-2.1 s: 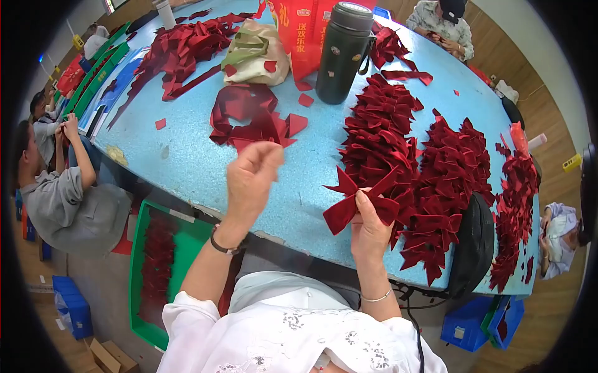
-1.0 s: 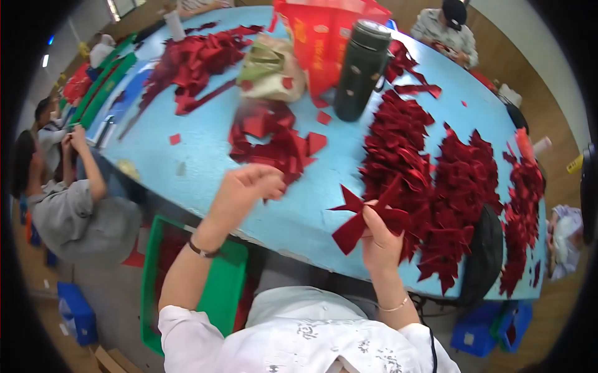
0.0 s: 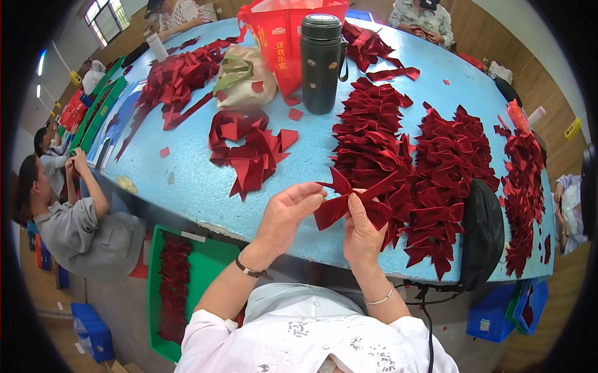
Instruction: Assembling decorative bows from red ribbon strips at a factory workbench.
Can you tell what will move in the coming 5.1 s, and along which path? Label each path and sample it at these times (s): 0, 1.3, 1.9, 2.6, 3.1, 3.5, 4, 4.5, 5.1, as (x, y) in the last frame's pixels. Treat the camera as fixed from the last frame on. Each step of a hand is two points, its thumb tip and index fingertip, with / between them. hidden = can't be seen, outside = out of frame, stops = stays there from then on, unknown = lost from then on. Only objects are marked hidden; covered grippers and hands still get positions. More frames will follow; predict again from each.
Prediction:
dark red ribbon bow: (352, 196) (333, 208) (320, 209) (286, 207) stops
left hand: (315, 197)/(320, 186) (318, 194)/(312, 193) (279, 194)/(280, 188) (275, 206)/(272, 205) (270, 205)/(267, 208) (213, 204)/(212, 200) (284, 237)/(272, 205) (237, 224)/(230, 206) (277, 233)/(275, 213)
right hand: (354, 199)/(355, 192) (332, 207)/(333, 206) (321, 210)/(324, 203) (291, 221)/(285, 207) (283, 238)/(279, 214) (279, 238)/(278, 214) (284, 240)/(278, 211) (279, 237)/(277, 213) (286, 238)/(283, 211)

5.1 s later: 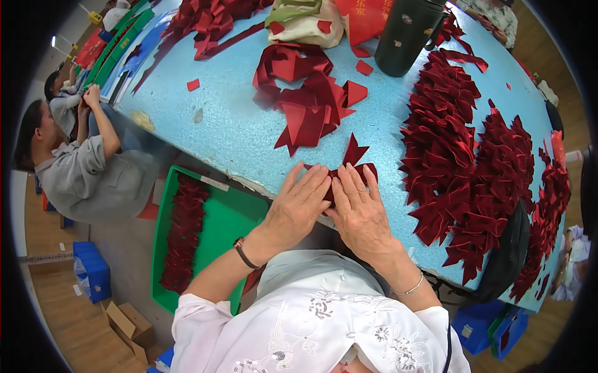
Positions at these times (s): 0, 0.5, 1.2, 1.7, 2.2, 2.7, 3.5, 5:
dark red ribbon bow: (340, 172) (338, 177) (340, 188) (335, 179) (339, 182) (342, 194) (331, 185) (144, 254)
left hand: (325, 202)/(327, 180) (293, 202)/(284, 181) (302, 206)/(307, 189) (330, 209)/(340, 187) (331, 208)/(338, 185) (331, 186)/(338, 179) (333, 200)/(326, 184) (150, 255)/(152, 260)
right hand: (332, 209)/(337, 180) (333, 208)/(339, 182) (356, 212)/(360, 198) (346, 216)/(345, 197) (342, 225)/(344, 200) (374, 243)/(380, 238) (352, 206)/(351, 184) (343, 234)/(332, 226)

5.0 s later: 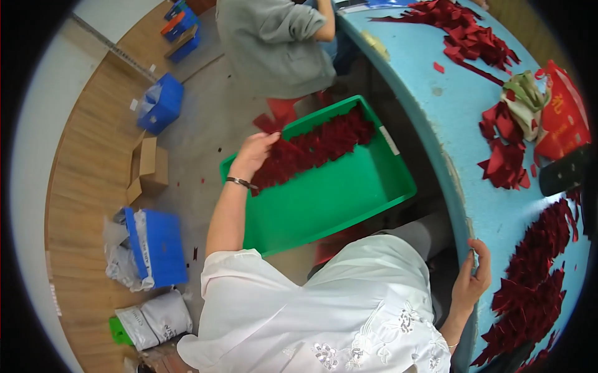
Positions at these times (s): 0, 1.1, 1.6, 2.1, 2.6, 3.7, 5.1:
dark red ribbon bow: (272, 127) (247, 180) (247, 177) hidden hidden hidden hidden
long red ribbon strip: hidden hidden hidden hidden hidden (521, 170) (504, 178)
left hand: (277, 133)/(274, 138) (241, 183)/(239, 179) (245, 162)/(244, 160) (506, 195)/(510, 190) (538, 198)/(544, 190) (522, 165)/(524, 163) (504, 122)/(504, 121)
right hand: (474, 255)/(474, 243) (441, 251)/(437, 244) (442, 252)/(439, 245) (472, 287)/(477, 282) (492, 301)/(498, 298) (500, 258)/(510, 250) (499, 232)/(494, 230)

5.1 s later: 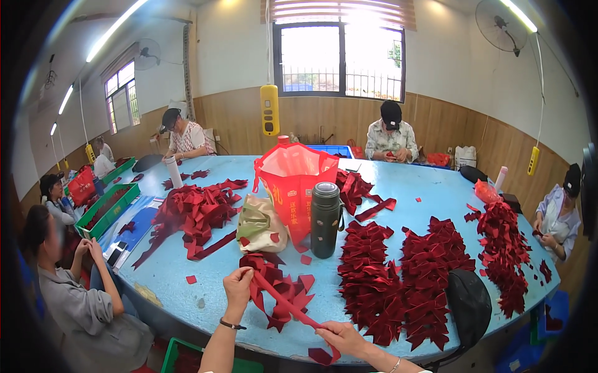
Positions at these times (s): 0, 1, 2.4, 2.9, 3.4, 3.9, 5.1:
long red ribbon strip: (285, 303) (313, 303) (307, 294) (306, 288) (288, 292) (289, 299) (251, 322)
left hand: (251, 271)/(252, 269) (260, 290)/(262, 287) (238, 275)/(234, 274) (227, 258)/(227, 257) (187, 255)/(190, 253) (168, 267)/(170, 262) (237, 297)/(242, 294)
right hand: (319, 330)/(317, 331) (390, 308)/(380, 314) (413, 298)/(410, 316) (410, 304)/(403, 314) (408, 305)/(400, 308) (410, 296)/(406, 303) outside/(347, 369)

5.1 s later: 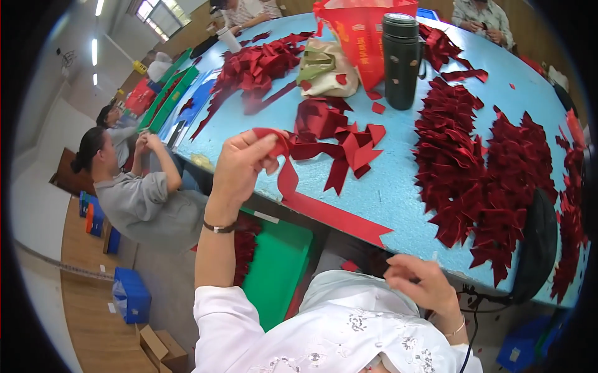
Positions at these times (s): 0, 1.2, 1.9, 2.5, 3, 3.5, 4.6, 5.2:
long red ribbon strip: (287, 173) (403, 234) (384, 242) (377, 231) (370, 216) (377, 210) (332, 226) (343, 230)
left hand: (271, 137)/(280, 135) (358, 249)/(364, 232) (375, 240)/(373, 251) (363, 238)/(358, 241) (352, 225)/(354, 229) (362, 223)/(367, 222) (312, 213)/(322, 218) (325, 214)/(327, 227)
right hand: (392, 283)/(394, 262) (402, 227)/(401, 218) (383, 240)/(387, 227) (376, 235)/(380, 228) (393, 217)/(390, 208) (392, 224)/(387, 213) (335, 211)/(332, 205) (353, 222)/(353, 225)

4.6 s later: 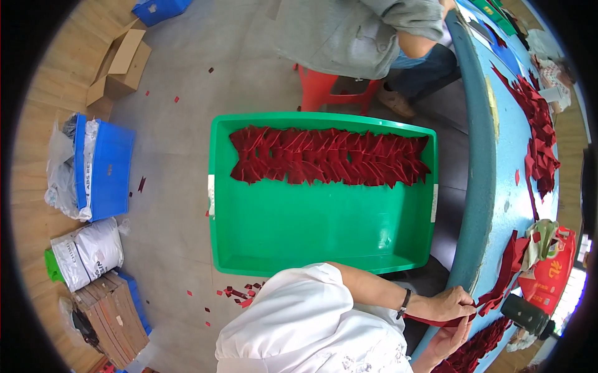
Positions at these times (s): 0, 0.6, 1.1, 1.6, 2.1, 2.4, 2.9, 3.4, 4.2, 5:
long red ribbon strip: (455, 320) (452, 329) (450, 354) (454, 354) (442, 358) (452, 348) (458, 342) (452, 351) (457, 351) (454, 359)
left hand: (470, 309)/(462, 311) (469, 321)/(455, 317) (463, 354)/(455, 347) (461, 354)/(456, 352) (461, 355)/(460, 350) (464, 347)/(465, 341) (464, 340)/(464, 335) (460, 352)/(458, 351) (466, 348)/(465, 345) (459, 362)/(464, 354)
right hand: (466, 320)/(467, 311) (456, 331)/(452, 329) (437, 359)/(444, 356) (441, 358)/(447, 355) (439, 357)/(443, 351) (447, 353)/(450, 346) (455, 350)/(451, 348) (449, 356)/(444, 356) stops

